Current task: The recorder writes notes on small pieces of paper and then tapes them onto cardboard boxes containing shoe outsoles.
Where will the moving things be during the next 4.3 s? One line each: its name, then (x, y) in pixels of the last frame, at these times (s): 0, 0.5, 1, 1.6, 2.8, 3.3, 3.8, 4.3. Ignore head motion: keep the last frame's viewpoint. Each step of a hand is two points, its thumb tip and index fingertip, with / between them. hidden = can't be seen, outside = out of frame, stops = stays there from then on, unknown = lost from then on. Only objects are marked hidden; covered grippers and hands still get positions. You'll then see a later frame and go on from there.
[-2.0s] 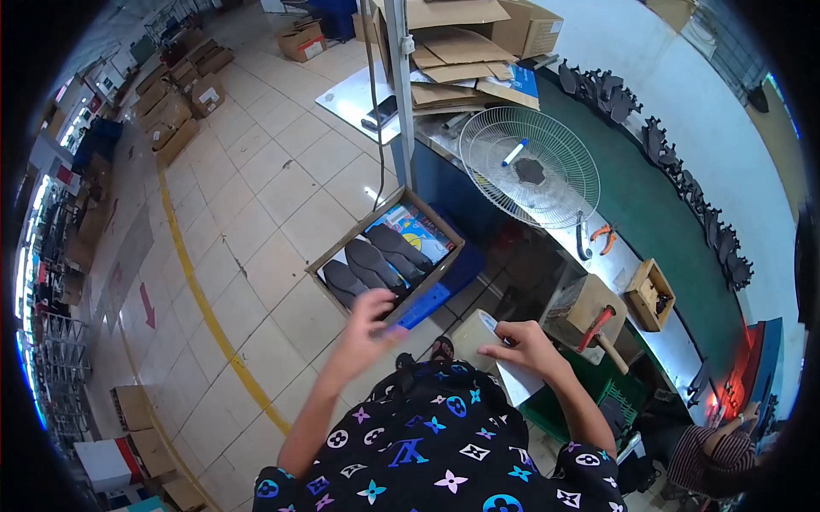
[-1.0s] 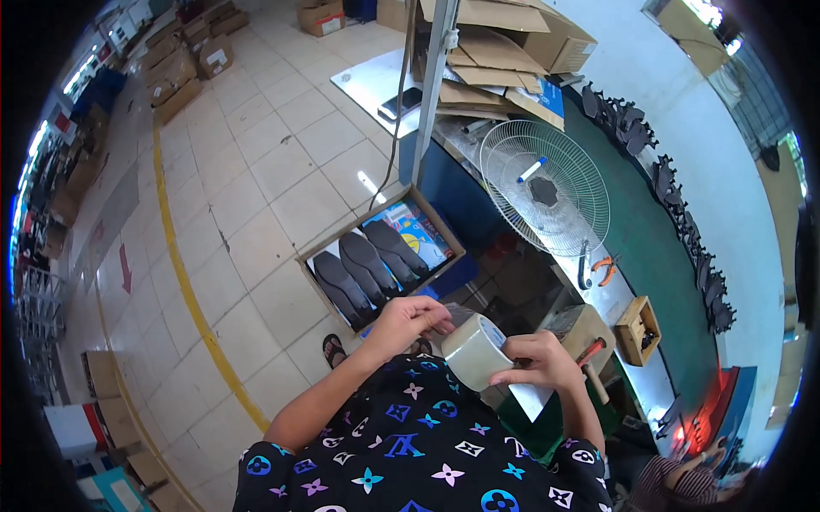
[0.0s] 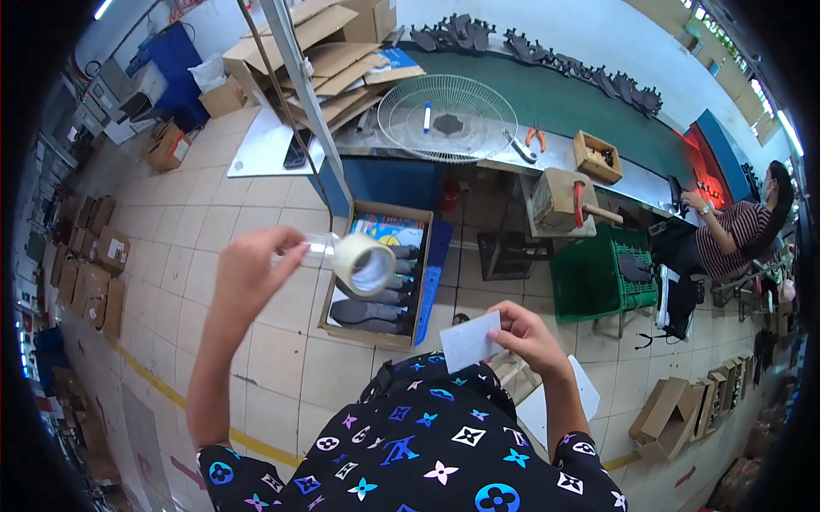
roll of clear packing tape: (364, 265) (378, 288) (381, 263) (418, 290) (370, 292) (373, 301) (356, 255) (390, 282)
small white paper note: (470, 342) (474, 351) (489, 338) (436, 206) (378, 227) (375, 244) (346, 201) (319, 234)
left hand: (297, 248)/(289, 245) (380, 252)/(360, 251) (393, 233)/(365, 232) (425, 238)/(400, 227) (367, 208)/(339, 206) (366, 198)/(338, 195) (321, 162)/(299, 167) (265, 198)/(261, 212)
right hand: (487, 335)/(481, 323) (486, 341)/(486, 331) (494, 351)/(476, 332) (470, 208)/(456, 202) (413, 231)/(400, 216) (413, 243)/(393, 234) (388, 291)/(395, 232) (400, 286)/(408, 270)

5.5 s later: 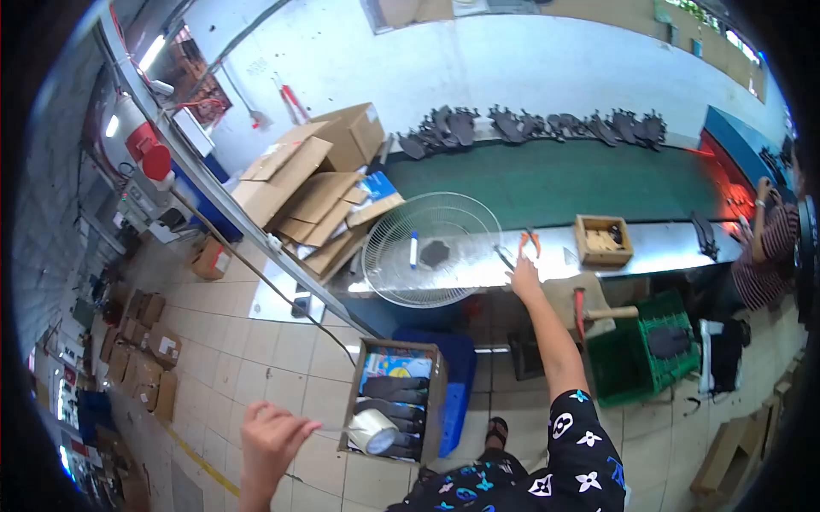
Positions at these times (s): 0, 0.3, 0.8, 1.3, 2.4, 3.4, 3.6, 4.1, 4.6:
roll of clear packing tape: (372, 431) (376, 424) (342, 490) outside (372, 479) (430, 474) (429, 473) (429, 472) (437, 467)
small white paper note: hidden hidden hidden hidden (361, 480) (376, 468) stops
utility knife: (505, 257) (507, 284) (414, 486) (412, 508) (370, 493) (396, 495) stops
left hand: (315, 428)/(302, 428) (314, 442)/(303, 444) (344, 496)/(335, 492) (362, 510)/(357, 507) (354, 476)/(348, 473) (373, 453)/(370, 450) (372, 448)/(368, 448) (372, 450)/(364, 453) (443, 486)/(449, 478)
right hand: (506, 275)/(518, 260) (515, 300)/(523, 297) (426, 481)/(426, 472) (406, 511)/(404, 500) (378, 487)/(379, 483) (437, 489)/(428, 486) (434, 489)/(426, 486) stops

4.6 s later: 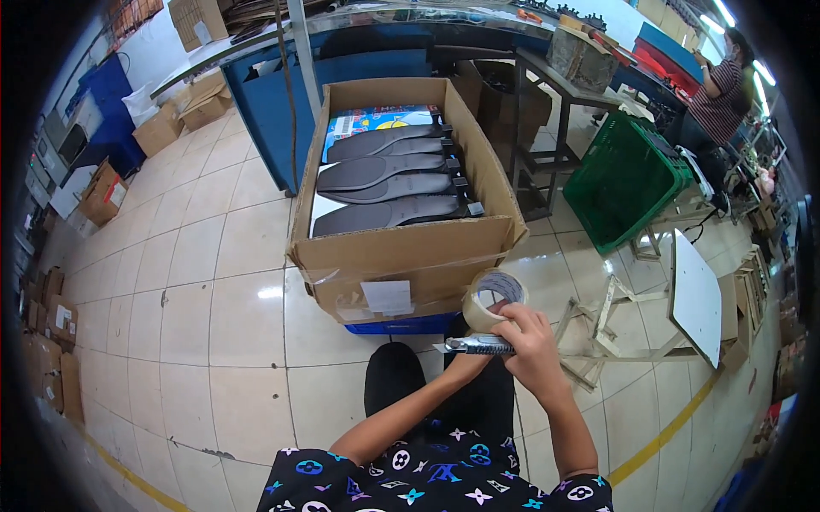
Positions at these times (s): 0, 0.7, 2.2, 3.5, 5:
roll of clear packing tape: (495, 301) (502, 299) (537, 373) (555, 248) hidden
utility knife: (477, 346) (478, 346) (568, 369) (597, 229) (487, 410)
cardboard box of outsoles with a colourful sheet: (395, 192) (395, 192) (395, 192) (395, 192) (490, 300)
left hand: (506, 349)/(507, 335) (509, 331)/(514, 318) (449, 349)/(461, 320) (264, 204)/(264, 198) (357, 213)/(355, 214)
right hand: (504, 344)/(499, 331) (477, 370)/(475, 359) (545, 377)/(556, 375) (578, 242)/(580, 240) (448, 411)/(471, 414)

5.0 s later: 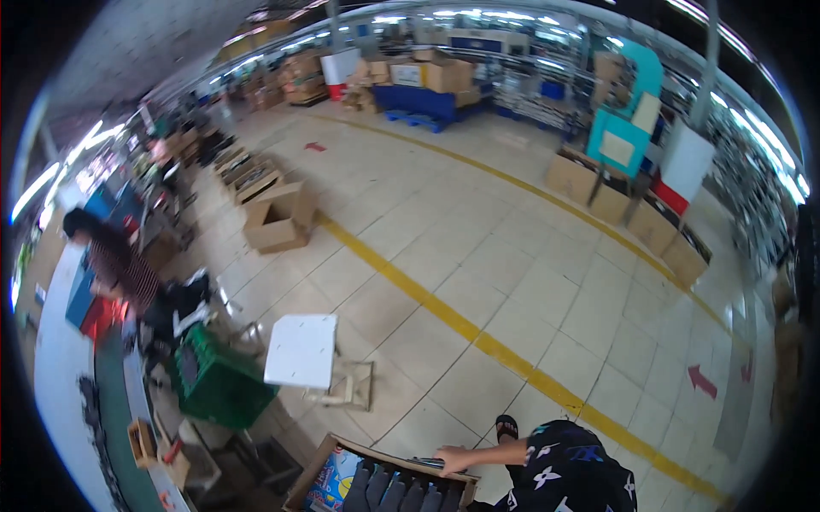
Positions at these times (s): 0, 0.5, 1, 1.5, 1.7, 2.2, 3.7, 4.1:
roll of clear packing tape: hidden (528, 330) (559, 256) (554, 173) (549, 160) (547, 148) (555, 178) hidden
utility knife: (429, 461) (506, 325) (546, 246) (544, 167) (541, 154) (540, 141) (564, 183) (580, 186)
cardboard box of outsoles with a colourful sheet: (382, 484) (458, 311) (509, 215) (513, 148) (514, 138) (520, 129) (531, 149) (531, 149)
left hand: outside (407, 368)/(401, 365) (468, 218)/(462, 220) (482, 152)/(481, 152) (487, 135)/(487, 135) (500, 125)/(498, 125) (556, 159)/(558, 159) (553, 157)/(553, 159)
right hand: (440, 477)/(435, 463) (506, 341)/(509, 329) (540, 250)/(547, 253) (539, 170)/(545, 170) (537, 156)/(542, 158) (537, 142)/(542, 145) (557, 178)/(556, 180) (578, 186)/(580, 189)

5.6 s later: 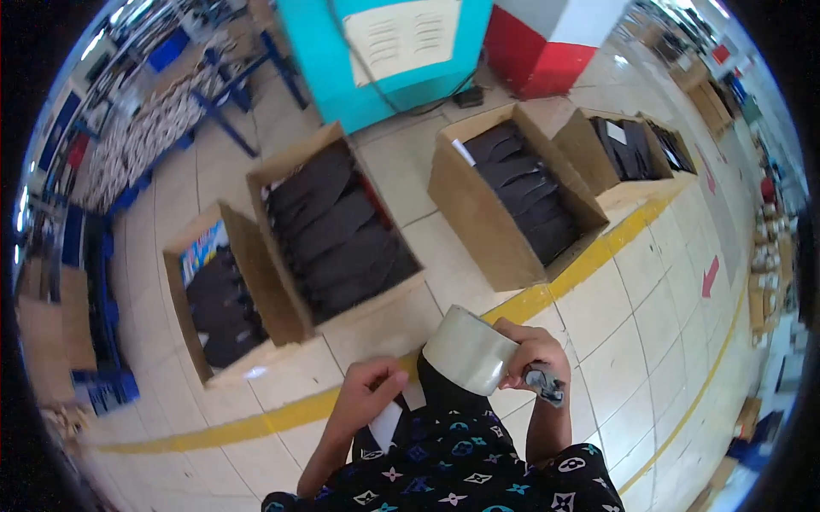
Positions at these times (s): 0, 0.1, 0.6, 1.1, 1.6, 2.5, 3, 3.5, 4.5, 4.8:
roll of clear packing tape: (469, 349) (455, 378) (460, 459) (460, 460) (474, 423) (519, 481) (510, 468) (506, 480) (544, 478) (552, 476)
utility knife: (543, 383) (521, 417) (505, 483) (500, 482) (507, 437) (581, 503) (560, 505) (566, 508) (609, 495) (617, 488)
small white paper note: (386, 424) (407, 436) (430, 497) (428, 488) (379, 511) outside outside (460, 511) (373, 409) (357, 397)
left hand: (396, 374)/(393, 385) (418, 390)/(410, 363) (429, 475)/(423, 455) (428, 459)/(420, 449) (386, 469)/(390, 467) outside/(495, 483) (492, 502)/(490, 479) (475, 484)/(479, 467) (372, 395)/(369, 388) (357, 384)/(338, 372)
right hand: (501, 383)/(510, 374) (491, 415)/(491, 407) (508, 475)/(488, 479) (502, 473)/(487, 479) (506, 437)/(497, 436) (548, 503)/(555, 488) (531, 497)/(538, 486) (544, 506)/(538, 493) (585, 491)/(577, 492) (593, 488)/(588, 490)

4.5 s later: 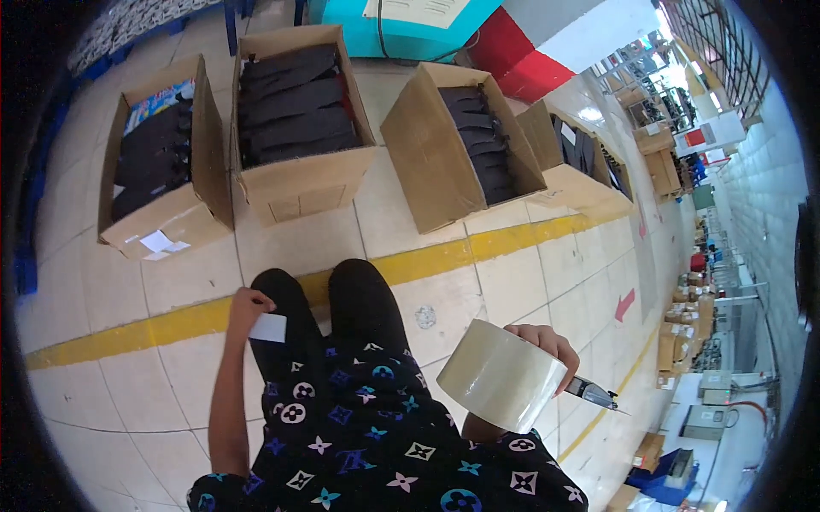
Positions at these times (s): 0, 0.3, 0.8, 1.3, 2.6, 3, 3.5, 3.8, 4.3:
roll of clear packing tape: (501, 376) (511, 374) (487, 363) (471, 310) (422, 341) (409, 354) (402, 347) (393, 345) (382, 339)
utility knife: (592, 393) (602, 379) (581, 374) (549, 318) (524, 355) (499, 399) (463, 412) (442, 404) (422, 382)
small white paper note: (268, 328) (251, 316) (284, 296) (240, 293) (246, 359) (351, 437) (373, 416) (373, 408) (331, 430)
left hand: (270, 310)/(268, 302) (255, 301)/(237, 286) (262, 254)/(265, 246) (214, 273)/(213, 268) (235, 310)/(230, 280) (393, 359)/(394, 301) (368, 340)/(372, 316) (365, 332)/(355, 320) (334, 346)/(329, 340)
right hand: (559, 392)/(547, 395) (569, 385)/(563, 389) (560, 373)/(539, 384) (480, 290)/(470, 297) (474, 379)/(480, 361) (471, 398)/(463, 384) (456, 395)/(437, 386) (447, 391)/(427, 382) (426, 375)/(412, 362)

